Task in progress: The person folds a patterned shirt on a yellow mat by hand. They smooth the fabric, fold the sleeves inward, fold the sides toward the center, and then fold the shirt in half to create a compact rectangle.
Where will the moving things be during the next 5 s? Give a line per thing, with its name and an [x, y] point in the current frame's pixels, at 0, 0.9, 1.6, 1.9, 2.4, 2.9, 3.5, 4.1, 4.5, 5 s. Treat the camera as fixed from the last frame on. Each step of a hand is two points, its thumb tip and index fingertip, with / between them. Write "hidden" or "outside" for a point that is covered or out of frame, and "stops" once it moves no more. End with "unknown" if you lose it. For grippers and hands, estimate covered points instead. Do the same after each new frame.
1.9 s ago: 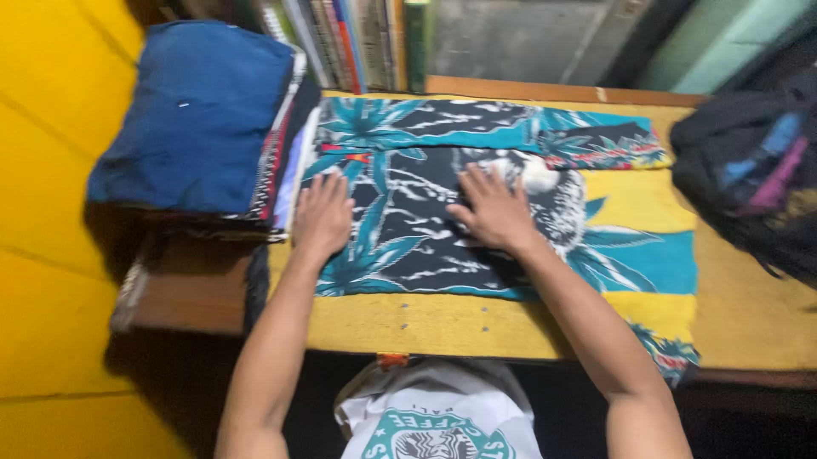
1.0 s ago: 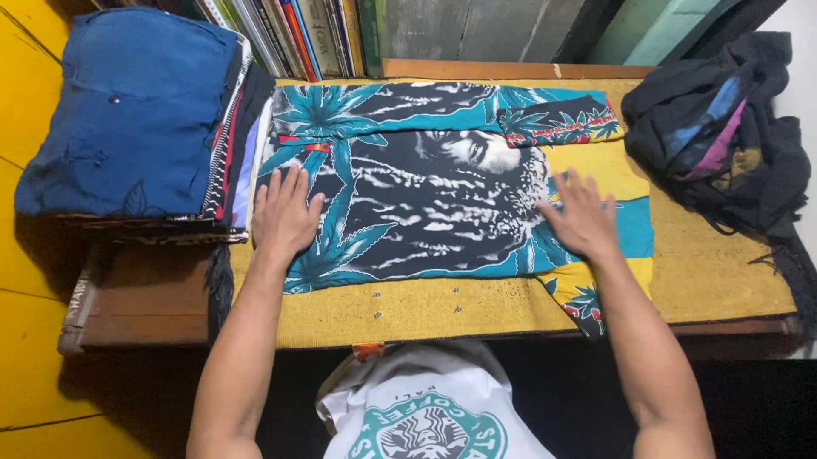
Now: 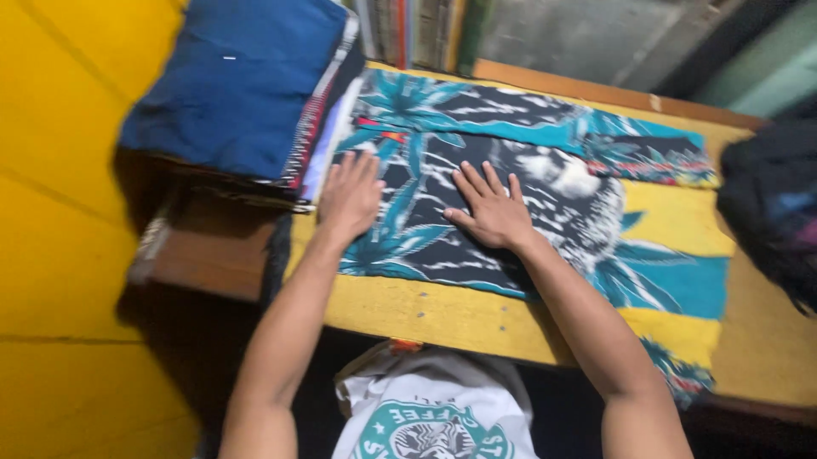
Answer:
left hand: [380, 184]/[374, 160] [382, 186]/[376, 164] [393, 191]/[379, 163] [400, 190]/[384, 160] [377, 188]/[374, 164] [383, 190]/[378, 165] [381, 193]/[378, 168] [394, 195]/[379, 168] [400, 197]/[380, 167] [387, 194]/[376, 168]
right hand: [447, 212]/[457, 176] [460, 206]/[478, 167] [598, 236]/[624, 212] [659, 253]/[700, 244] [406, 193]/[412, 164] [584, 242]/[606, 221] [539, 215]/[566, 181] [511, 226]/[524, 191] [645, 261]/[669, 240] [436, 209]/[444, 174]

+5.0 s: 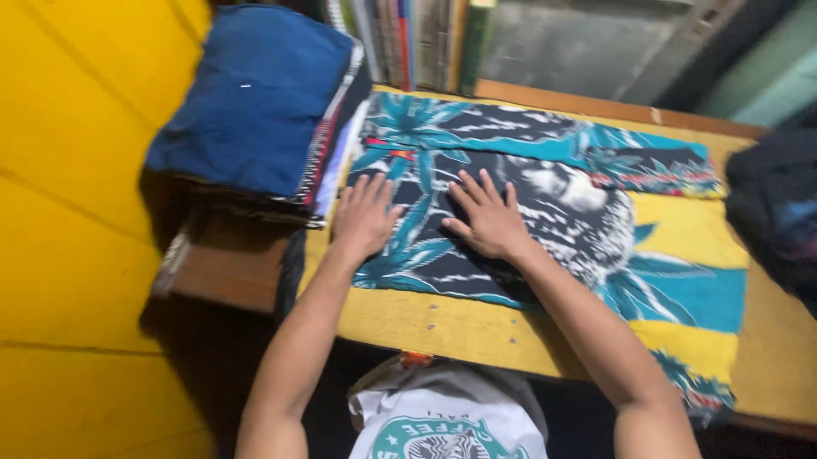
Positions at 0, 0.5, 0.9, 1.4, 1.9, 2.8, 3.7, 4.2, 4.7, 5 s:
left hand: [397, 209]/[387, 184] [393, 207]/[384, 184] [506, 221]/[513, 196] [648, 280]/[648, 242] [465, 234]/[451, 199] [649, 293]/[645, 258] [490, 235]/[476, 200] [626, 295]/[618, 255] [407, 254]/[388, 218] [491, 238]/[487, 201]
right hand: [446, 222]/[453, 188] [530, 228]/[543, 199] [679, 265]/[699, 250] [687, 265]/[698, 245] [670, 260]/[694, 243] [682, 270]/[690, 251] [679, 265]/[700, 250] stops

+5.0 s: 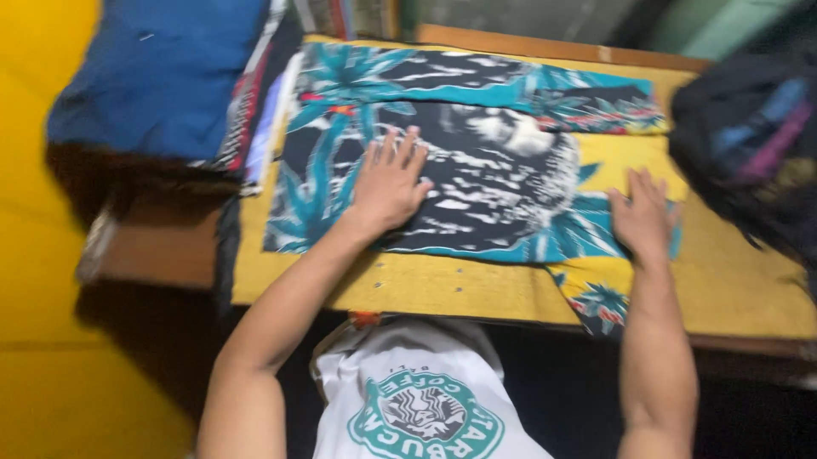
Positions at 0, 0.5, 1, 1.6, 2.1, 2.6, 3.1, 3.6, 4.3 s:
left hand: [429, 181]/[422, 143] [570, 205]/[568, 171] [350, 139]/[327, 112] [341, 139]/[318, 110] [343, 138]/[319, 110] [339, 144]/[324, 121] [322, 137]/[314, 114] [339, 144]/[324, 120] [323, 138]/[320, 115]
right hand: [612, 193]/[632, 173] [613, 196]/[632, 177] [607, 184]/[629, 166] [372, 139]/[379, 103] [558, 170]/[584, 151] [522, 170]/[553, 139] [373, 153]/[389, 119] [596, 202]/[627, 185] [353, 164]/[364, 126]

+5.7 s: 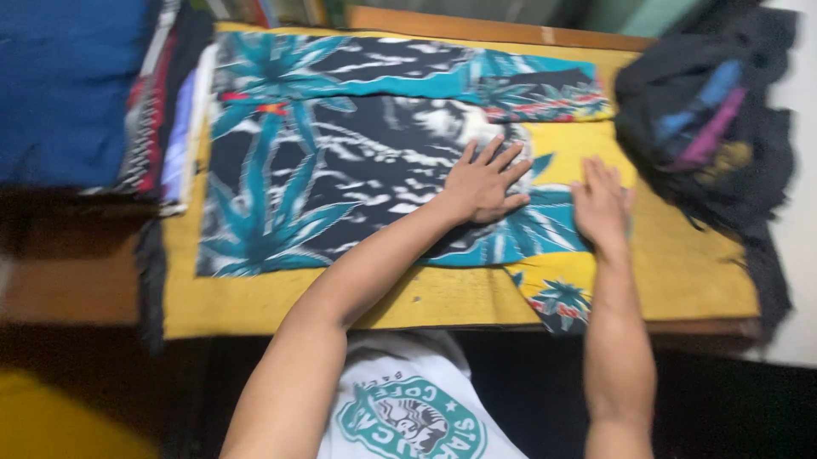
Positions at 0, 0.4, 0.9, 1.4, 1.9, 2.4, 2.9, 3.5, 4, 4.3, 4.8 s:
left hand: [528, 198]/[526, 163] [370, 179]/[356, 138] [387, 168]/[359, 126] [508, 177]/[491, 135] [279, 146]/[237, 117] [302, 160]/[283, 130] [313, 165]/[292, 133] [301, 162]/[286, 135] [301, 166]/[282, 138] [299, 172]/[280, 141] [495, 287]/[501, 261]
right hand: [575, 182]/[586, 162] [569, 176]/[587, 155] [577, 182]/[596, 158] [571, 184]/[591, 164] [565, 173]/[589, 150] [340, 143]/[347, 105] [530, 164]/[558, 143] [387, 172]/[410, 131] [389, 172]/[402, 133] [542, 195]/[571, 167] [574, 251]/[580, 242]

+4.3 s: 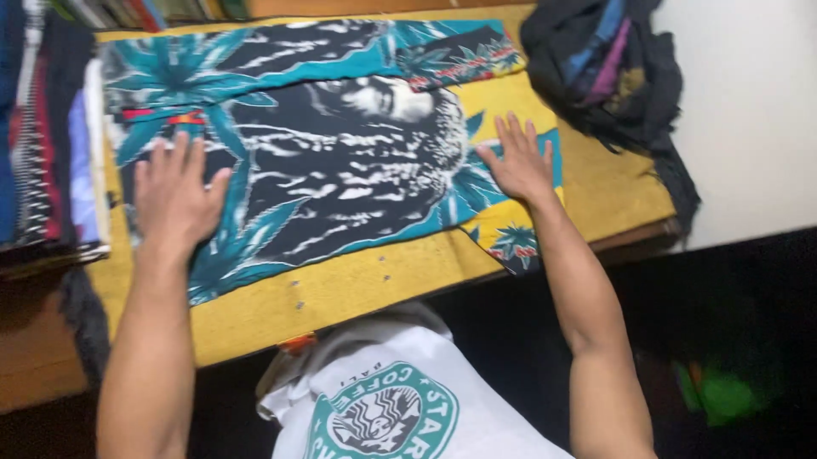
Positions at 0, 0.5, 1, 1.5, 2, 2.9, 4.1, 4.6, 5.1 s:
patterned shirt with leaf and portrait print: [351, 140] [351, 140] [351, 140] [351, 140] [353, 137] [341, 97] [343, 91] [337, 101] [346, 104]
left hand: [225, 171]/[195, 142] [452, 247]/[452, 220] [462, 202]/[456, 196] [346, 198]/[341, 200] [134, 265]/[143, 256] [115, 120]/[117, 123] [139, 99]/[119, 62] [343, 111]/[333, 92] [417, 139]/[415, 115]
right hand: [479, 149]/[501, 118] [517, 196]/[521, 186] [528, 217]/[528, 211] [497, 203]/[515, 172] [544, 220]/[546, 203] [516, 44]/[510, 28] [488, 16]/[482, 7] [560, 58]/[553, 57] [534, 96]/[536, 90]

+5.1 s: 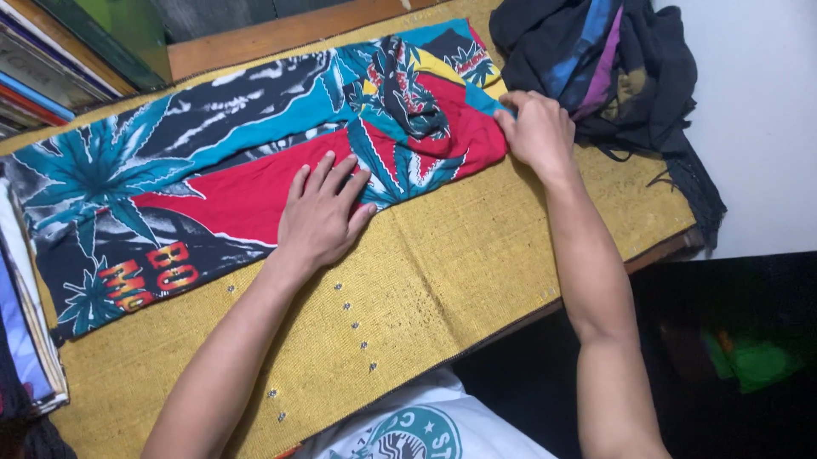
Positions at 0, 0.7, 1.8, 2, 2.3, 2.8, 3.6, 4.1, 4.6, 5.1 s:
patterned shirt with leaf and portrait print: [287, 159] [283, 165] [286, 155] [279, 151] [281, 154] [281, 147] [291, 144] [281, 145] [277, 144] [291, 142]
left hand: [374, 206]/[367, 173] [372, 224]/[379, 196] [397, 122]/[398, 104] [397, 120]/[392, 101] [408, 102]/[412, 93] [419, 98]/[408, 101] [403, 93]/[402, 78] [367, 31]/[352, 18] [377, 52]/[368, 12] [451, 173]/[455, 139]
right hand: [502, 113]/[503, 104] [529, 120]/[530, 117] [435, 125]/[438, 119] [482, 82]/[491, 82] [496, 79]/[505, 67] [476, 66]/[477, 62] [527, 0]/outside outside [493, 29]/[492, 12] [557, 122]/[550, 115]

